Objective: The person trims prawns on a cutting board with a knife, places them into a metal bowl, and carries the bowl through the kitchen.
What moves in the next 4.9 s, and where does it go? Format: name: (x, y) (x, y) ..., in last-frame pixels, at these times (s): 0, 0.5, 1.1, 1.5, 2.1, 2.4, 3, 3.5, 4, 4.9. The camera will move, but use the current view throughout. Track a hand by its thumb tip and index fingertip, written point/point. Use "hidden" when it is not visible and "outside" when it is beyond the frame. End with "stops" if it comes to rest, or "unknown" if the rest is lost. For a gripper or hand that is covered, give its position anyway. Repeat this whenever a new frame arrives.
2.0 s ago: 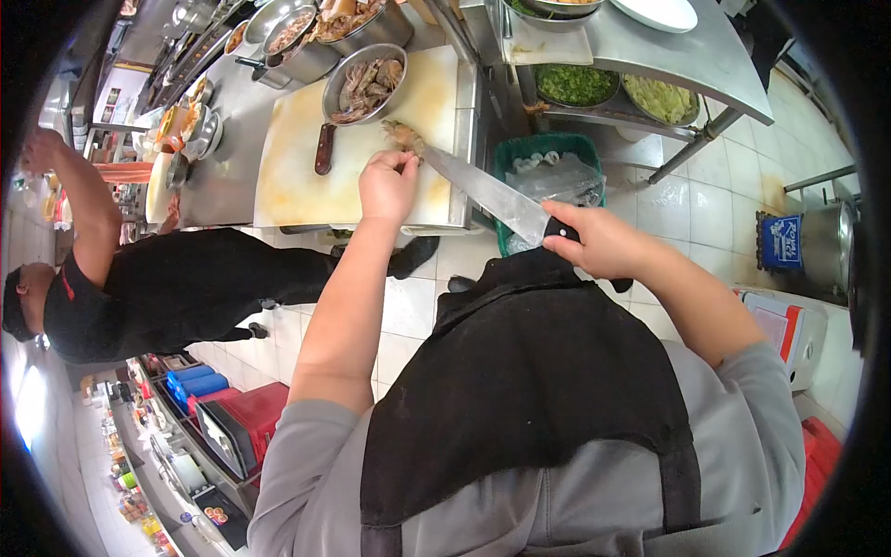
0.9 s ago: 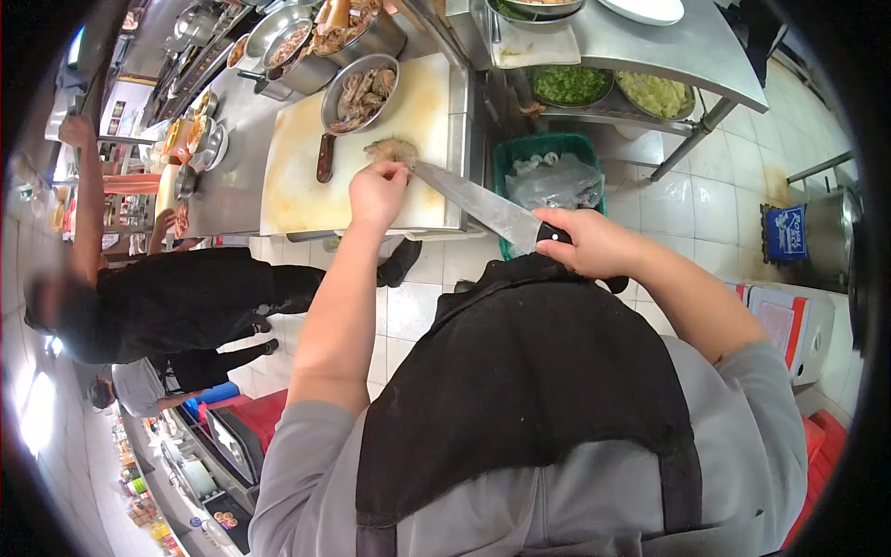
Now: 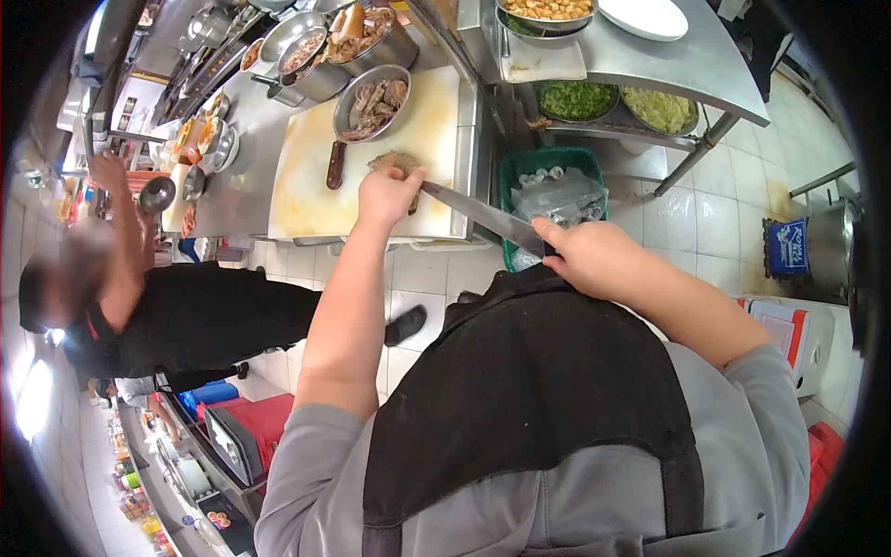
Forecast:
large chef's knife with black handle: (512, 228) (531, 223) (529, 221) (532, 222) (541, 196) (532, 209) (534, 208) (539, 226) (537, 207) (535, 223)
raw prawn: (402, 164) (414, 174) (416, 163) (393, 160) (370, 159) (334, 150) (336, 91) (357, 97) (354, 105) (349, 118)
raw prawn: hidden hidden hidden hidden hidden hidden hidden hidden (383, 108) (414, 196)
left hand: (420, 176)/(405, 185) (415, 176)/(407, 181) (427, 183)/(416, 186) (399, 178)/(391, 182) (381, 181)/(372, 181) (342, 163)/(334, 167) (335, 101)/(327, 100) (370, 110)/(362, 95) (382, 127)/(379, 120) (401, 226)/(391, 213)
right hand: (553, 262)/(542, 225) (577, 265)/(567, 222) (571, 252)/(563, 218) (575, 253)/(569, 220) (588, 235)/(575, 197) (572, 242)/(559, 213) (583, 245)/(565, 214) (583, 256)/(568, 228) (584, 235)/(565, 212) (583, 253)/(566, 228)

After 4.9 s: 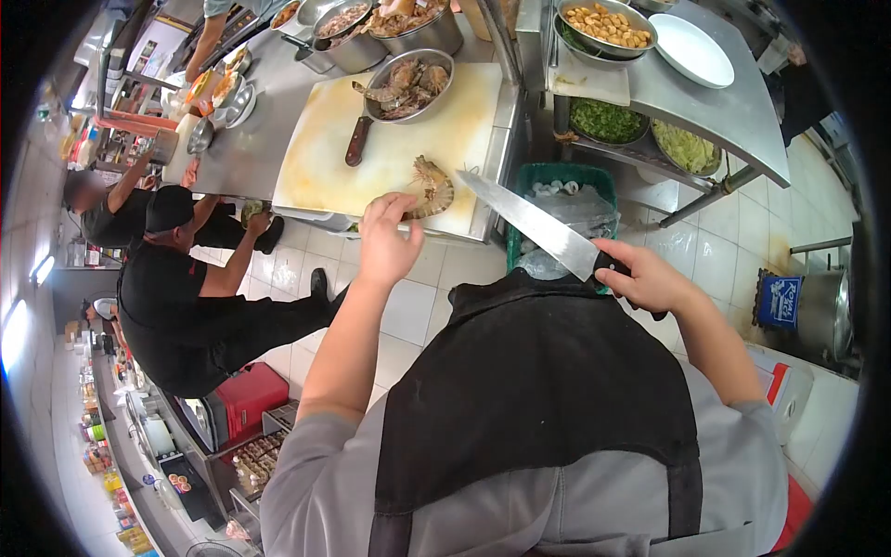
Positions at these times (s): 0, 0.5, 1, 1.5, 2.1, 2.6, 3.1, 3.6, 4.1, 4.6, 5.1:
large chef's knife with black handle: (560, 241) (554, 243) (558, 229) (550, 228) (533, 228) (530, 237) (528, 244) stops
raw prawn: (439, 189) (434, 176) (439, 171) (443, 169) (440, 152) (439, 157) (433, 159) (430, 162) (421, 165) stops
left hand: (421, 217)/(412, 203) (440, 200)/(424, 183) (435, 201)/(425, 182) (433, 199)/(425, 178) (435, 173)/(432, 171) (432, 181)/(425, 177) (430, 180)/(423, 178) (430, 182)/(422, 180) (427, 188)/(422, 188) stops
right hand: (602, 279)/(588, 251) (596, 277)/(583, 248) (602, 261)/(589, 230) (592, 251)/(576, 220) (569, 267)/(560, 231) (561, 272)/(555, 239) (559, 280)/(556, 244) (559, 291)/(555, 254) (557, 280)/(551, 241) (563, 287)/(561, 261) (557, 284)/(552, 248)

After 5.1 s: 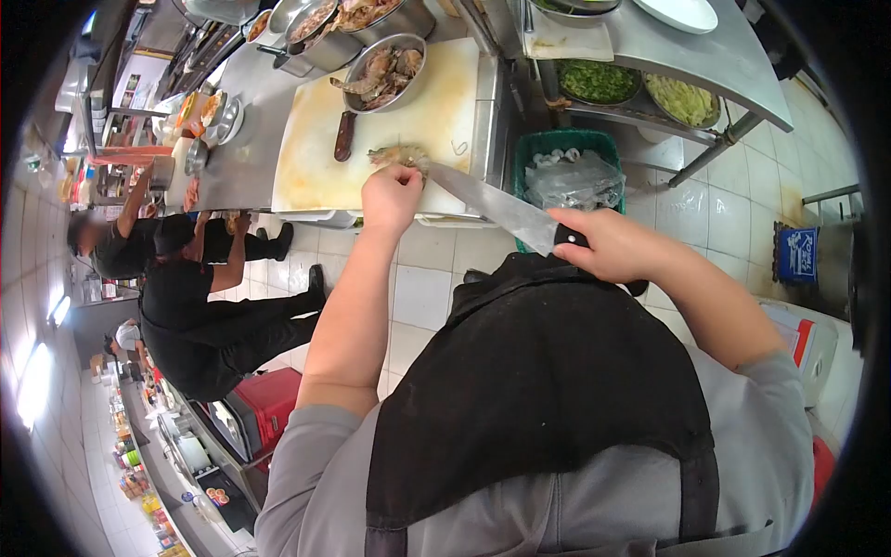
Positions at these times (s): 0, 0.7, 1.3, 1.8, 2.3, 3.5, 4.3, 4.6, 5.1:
large chef's knife with black handle: (522, 220) (527, 232) (525, 227) (543, 219) (551, 221) (542, 207) (555, 179) (540, 177) (545, 182)
raw prawn: (405, 155) (403, 158) (405, 154) (418, 158) (425, 151) (414, 130) (351, 89) (334, 66) (352, 61)
left hand: (417, 174)/(412, 176) (415, 182)/(410, 182) (412, 162)/(401, 173) (426, 178)/(416, 186) (426, 180)/(412, 178) (421, 161)/(408, 156) (361, 115)/(351, 117) (340, 90)/(328, 94) (352, 74)/(345, 74)
right hand: (559, 252)/(551, 215) (565, 262)/(550, 223) (575, 265)/(558, 224) (594, 259)/(582, 214) (600, 255)/(592, 218) (590, 246)/(580, 205) (604, 222)/(595, 186) (592, 224)/(577, 183) (598, 227)/(582, 188)

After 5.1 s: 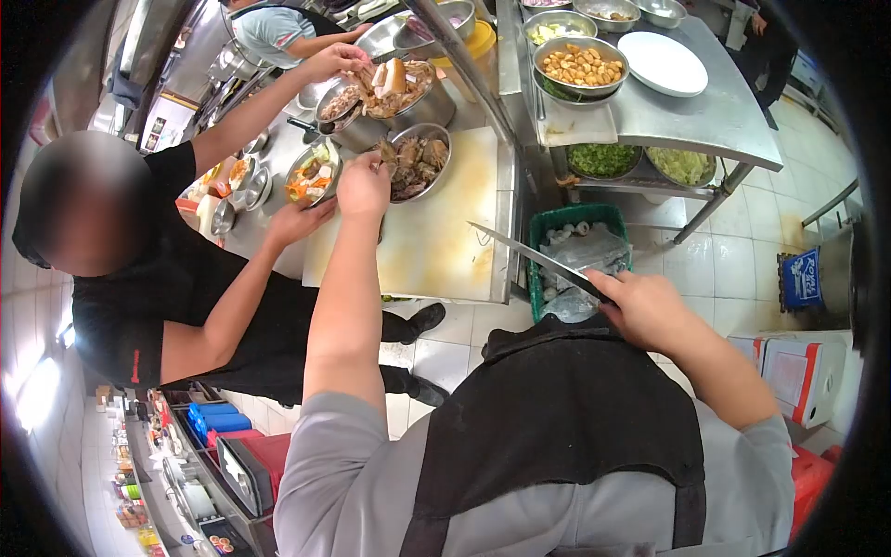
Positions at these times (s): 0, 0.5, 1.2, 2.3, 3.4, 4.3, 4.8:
large chef's knife with black handle: (561, 272) (557, 283) (561, 286) (541, 298) (544, 299) (537, 289) (531, 286)
raw prawn: hidden hidden (423, 219) (441, 242) (443, 241) (442, 235) (439, 232)
left hand: (385, 164)/(379, 163) (406, 181)/(402, 177) (386, 237)/(391, 237) (438, 266)/(428, 252) (441, 266)/(431, 250) (436, 252)/(430, 249) (442, 253)/(437, 251)
right hand: (608, 308)/(593, 275) (606, 324)/(593, 291) (609, 324)/(594, 289) (581, 323)/(567, 298) (582, 321)/(572, 295) (569, 315)/(560, 296) (564, 311)/(558, 281)

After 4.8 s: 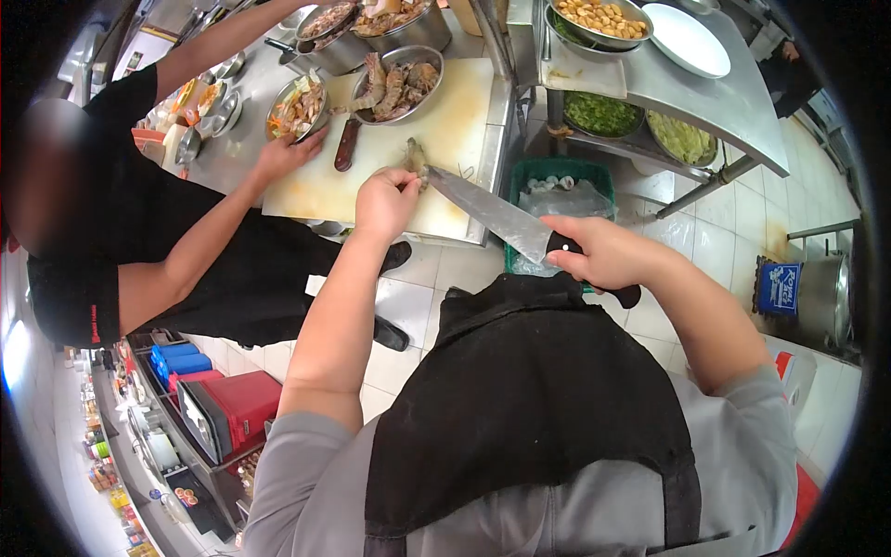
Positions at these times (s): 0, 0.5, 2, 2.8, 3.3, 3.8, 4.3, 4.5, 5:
large chef's knife with black handle: (518, 228) (515, 243) (519, 251) (518, 257) (530, 262) (551, 248) (540, 247) stops
raw prawn: (416, 160) (414, 162) (411, 172) (403, 180) (409, 176) (390, 170) (369, 66) hidden hidden
left hand: (417, 183)/(412, 181) (416, 180)/(408, 179) (417, 194)/(412, 194) (416, 202)/(410, 204) (416, 185)/(404, 197) (392, 173)/(380, 176) (371, 87)/(371, 70) (394, 76)/(403, 55) (413, 67)/(428, 45)
right hand: (553, 261)/(548, 228) (548, 278)/(540, 246) (553, 286)/(542, 250) (554, 288)/(542, 250) (576, 297)/(565, 255) (594, 289)/(587, 247) (581, 295)/(576, 251) stops

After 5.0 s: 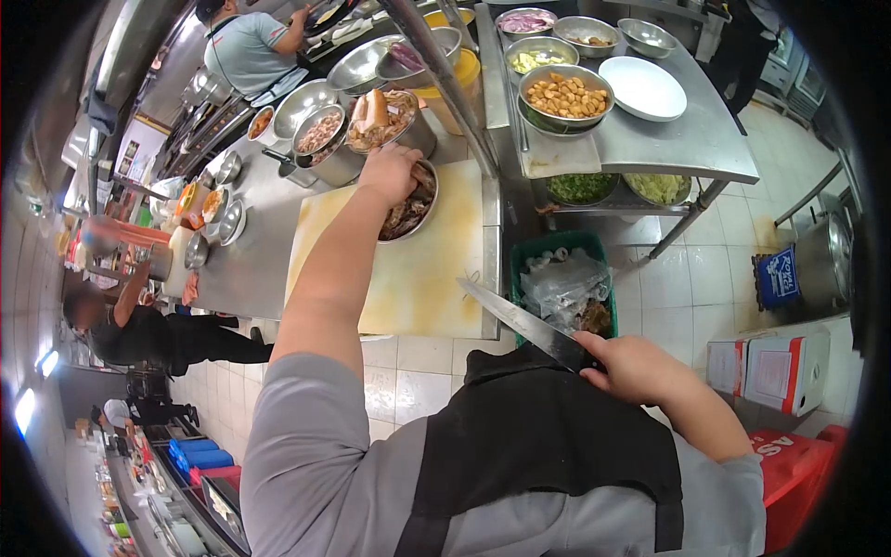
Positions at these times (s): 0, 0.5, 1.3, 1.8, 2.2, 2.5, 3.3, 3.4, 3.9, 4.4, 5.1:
large chef's knife with black handle: (548, 338) (542, 324) (534, 344) (531, 344) (524, 344) (531, 331) (521, 339) (514, 338) (526, 334) (524, 333) (517, 332)
raw prawn: (416, 170) (371, 187) (420, 293) (420, 294) (425, 293) (429, 277) (422, 278) (419, 278) (425, 271) (421, 272) (417, 280)
left hand: (409, 180)/(419, 156) (370, 207)/(362, 188) (420, 322)/(407, 310) (419, 321)/(412, 311) (419, 318)/(413, 305) (421, 299)/(417, 296) (418, 303)/(412, 300) (418, 302)/(412, 299) (422, 296)/(418, 293) (420, 296)/(415, 295) (423, 305)/(419, 305)
right hand: (587, 374)/(581, 337) (584, 361)/(573, 323) (580, 366)/(560, 343) (575, 365)/(555, 343) (567, 359)/(544, 341) (569, 352)/(551, 334) (555, 362)/(538, 338) (547, 360)/(532, 334) (562, 358)/(545, 333) (559, 355)/(543, 334) (554, 356)/(540, 334)

